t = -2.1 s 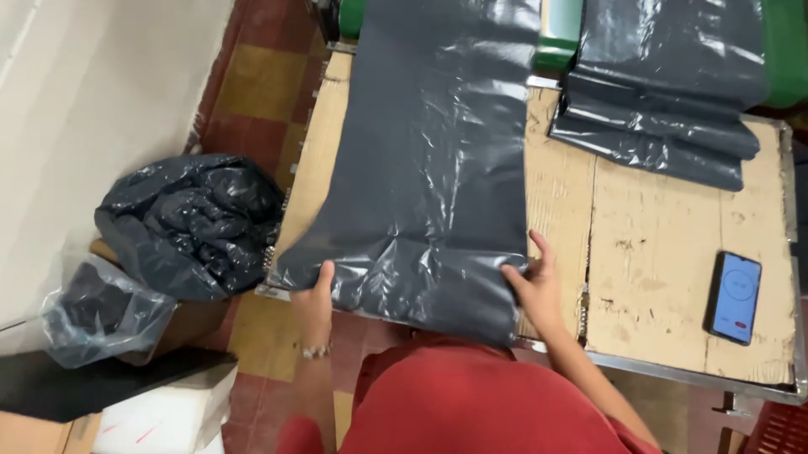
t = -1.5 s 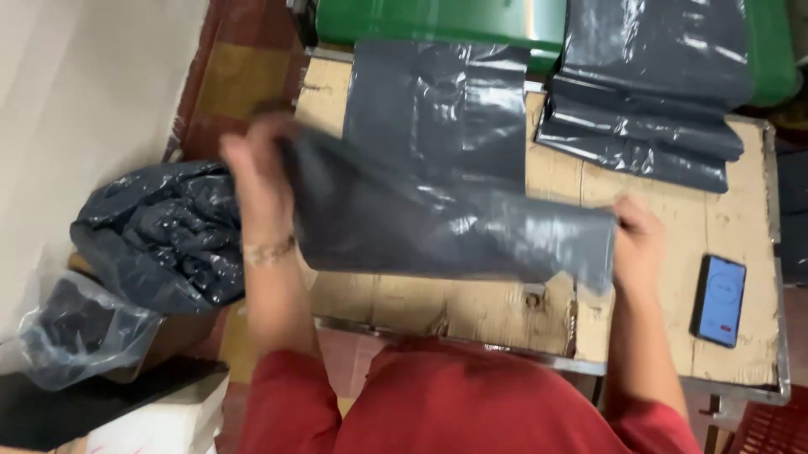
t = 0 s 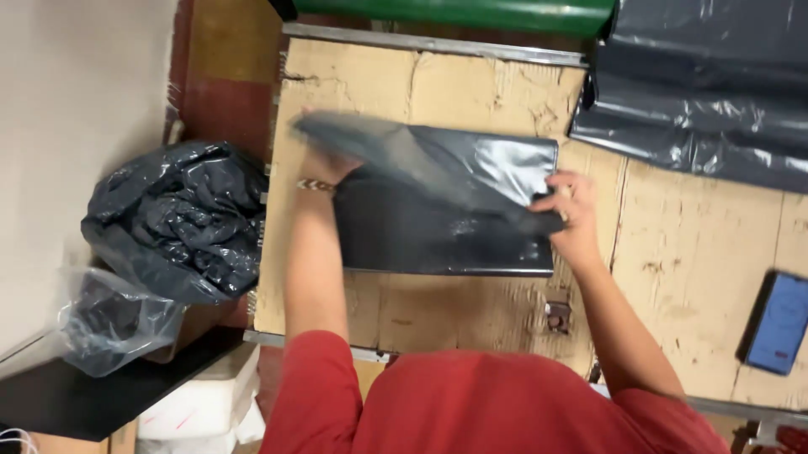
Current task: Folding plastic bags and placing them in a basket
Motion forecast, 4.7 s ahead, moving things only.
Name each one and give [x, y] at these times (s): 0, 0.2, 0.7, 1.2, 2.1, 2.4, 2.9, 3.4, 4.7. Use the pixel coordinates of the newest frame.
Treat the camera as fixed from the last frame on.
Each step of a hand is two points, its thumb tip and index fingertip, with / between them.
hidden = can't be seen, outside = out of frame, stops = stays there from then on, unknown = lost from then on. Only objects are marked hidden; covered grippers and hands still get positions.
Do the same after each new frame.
black plastic bag: [442, 199] [439, 213] [433, 208] [428, 272] [385, 235] stops
black plastic bag: [701, 88] [701, 88] [701, 88] [701, 88] [701, 88] outside outside [788, 287] [690, 238]
left hand: [320, 110]/[372, 119] [337, 150]/[337, 144] [379, 292]/[379, 258] [410, 253]/[421, 264] [562, 151]/[552, 118] [584, 135]/[568, 123] [586, 153]/[577, 152] [510, 248]/[501, 246] [577, 143]/[547, 146]
right hand: [525, 212]/[530, 205] [521, 245]/[527, 240] [516, 267]/[512, 252] [450, 334]/[445, 318] [765, 320]/outside [786, 312]/outside [789, 197]/outside [771, 340]/[742, 339] [727, 179]/[727, 176]

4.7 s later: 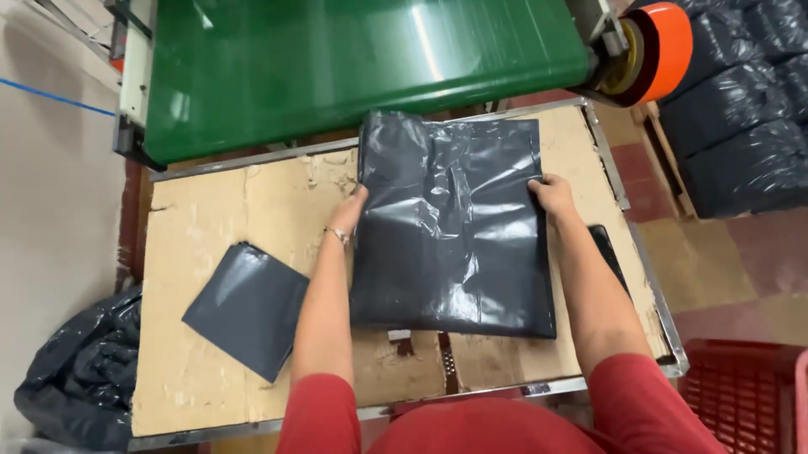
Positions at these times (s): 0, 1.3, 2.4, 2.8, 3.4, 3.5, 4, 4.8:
black plastic bag: [452, 227] [457, 278] [512, 301] [522, 305] [303, 288] [284, 287] [296, 287] [410, 424]
left hand: [366, 186]/[362, 196] [372, 213]/[373, 219] [451, 257]/[448, 270] [474, 273]/[464, 257] [205, 282]/[198, 276] [199, 274]/[194, 270] [234, 265]/[217, 262] [375, 430]/[369, 398]
right hand: [525, 182]/[528, 180] [529, 305]/[520, 302] [526, 364]/[517, 362] [524, 356]/[516, 358] [317, 326]/[326, 304] [284, 326]/[294, 309] [300, 305]/[316, 295] [454, 444]/[460, 430]

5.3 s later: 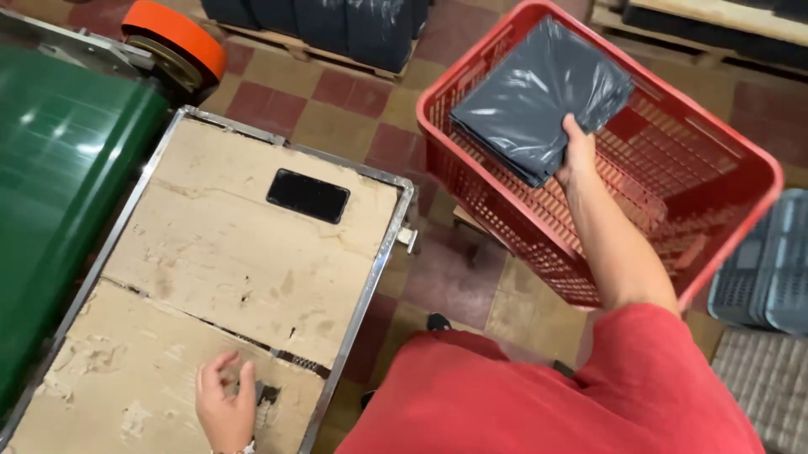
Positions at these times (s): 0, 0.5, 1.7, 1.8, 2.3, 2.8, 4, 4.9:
black plastic bag: [540, 101] [532, 161] hidden hidden hidden hidden hidden hidden
left hand: [248, 364]/[236, 354] [249, 408]/[244, 404] outside outside outside/[73, 443] outside/[14, 429] outside outside
right hand: [565, 114]/[569, 109] [558, 168]/[563, 170] [230, 348]/[223, 323] [232, 332]/[229, 315] [140, 288]/[149, 284] [88, 239]/[112, 241] [217, 413]/[214, 410] outside

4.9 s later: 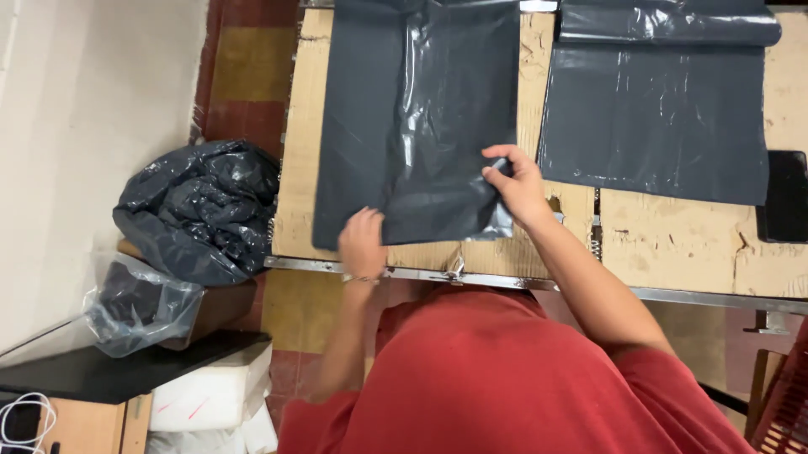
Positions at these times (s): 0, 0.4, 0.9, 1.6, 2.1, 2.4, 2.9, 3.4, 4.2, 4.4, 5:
black plastic bag: [419, 124] [446, 95] [429, 67] [445, 83] [443, 98] [442, 142] [453, 158] [467, 184] [395, 182] stops
black plastic bag: [656, 98] [656, 98] [656, 98] [656, 98] [656, 98] [656, 98] [656, 98] [656, 98] [629, 85] [624, 90] [669, 75]
left hand: [375, 237]/[383, 215] [337, 379]/[315, 341] outside [366, 65]/[334, 57] [348, 87]/[390, 101] [342, 120]/[342, 120] [395, 233]/[385, 232] [401, 161]/[415, 182] [594, 188]/[601, 157] [599, 187]/[601, 157] [557, 174]/[573, 162]
right hand: [485, 173]/[487, 151] [632, 304]/[609, 289] [560, 38]/[563, 29] [503, 16]/[530, 5] [530, 93]/[525, 83] [540, 178]/[527, 175] [432, 229]/[421, 211] [497, 214]/[492, 220] [725, 133]/[772, 128] [725, 130]/[758, 133] outside

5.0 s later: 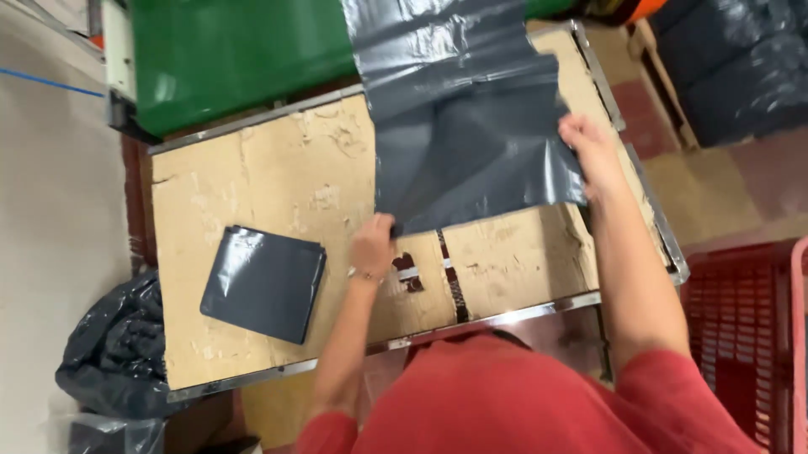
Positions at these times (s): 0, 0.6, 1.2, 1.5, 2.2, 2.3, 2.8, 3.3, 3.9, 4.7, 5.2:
black plastic bag: [465, 113] [487, 238] [447, 180] [448, 185] [465, 221] [469, 224] [466, 207] [493, 242] [549, 234] [352, 239] [336, 270]
left hand: [385, 237]/[392, 223] [330, 392]/[345, 382] [362, 156]/[349, 152] [360, 150]/[342, 143] [341, 181]/[374, 180] [341, 180]/[364, 180] [404, 277]/[398, 263] [440, 210]/[447, 238] [458, 218]/[453, 211] [225, 269]/[209, 274] [242, 272]/[233, 256]
right hand: [562, 136]/[563, 126] [656, 325]/[655, 303] [503, 84]/[512, 81] [493, 79]/[516, 69] [529, 183]/[526, 183] [536, 200]/[529, 203] [492, 241]/[480, 222] [493, 294]/[486, 293] [526, 267]/[527, 264] [304, 297]/[310, 290] [289, 292]/[299, 239]

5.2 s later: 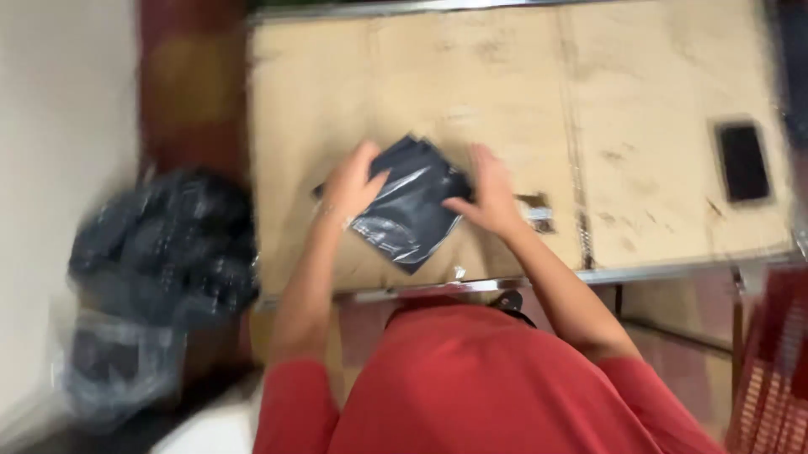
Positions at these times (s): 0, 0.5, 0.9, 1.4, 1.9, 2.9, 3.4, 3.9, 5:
black plastic bag: [401, 202] [687, 287] outside [792, 342] [803, 343] hidden hidden hidden hidden
left hand: [386, 173]/[378, 153] [726, 277]/[749, 238] [726, 269]/[737, 242] [669, 259]/[672, 239] [665, 256]/[664, 237] [428, 252]/[426, 236] [404, 164]/[395, 165] [400, 159]/[393, 168] [399, 146]/[395, 150]
right hand: [448, 203]/[475, 146] [735, 316]/[722, 307] outside [783, 365]/[782, 368] [785, 373]/[775, 377] [558, 170]/[577, 147] [558, 170]/[577, 146] [558, 166]/[577, 142] [562, 144]/[572, 133]

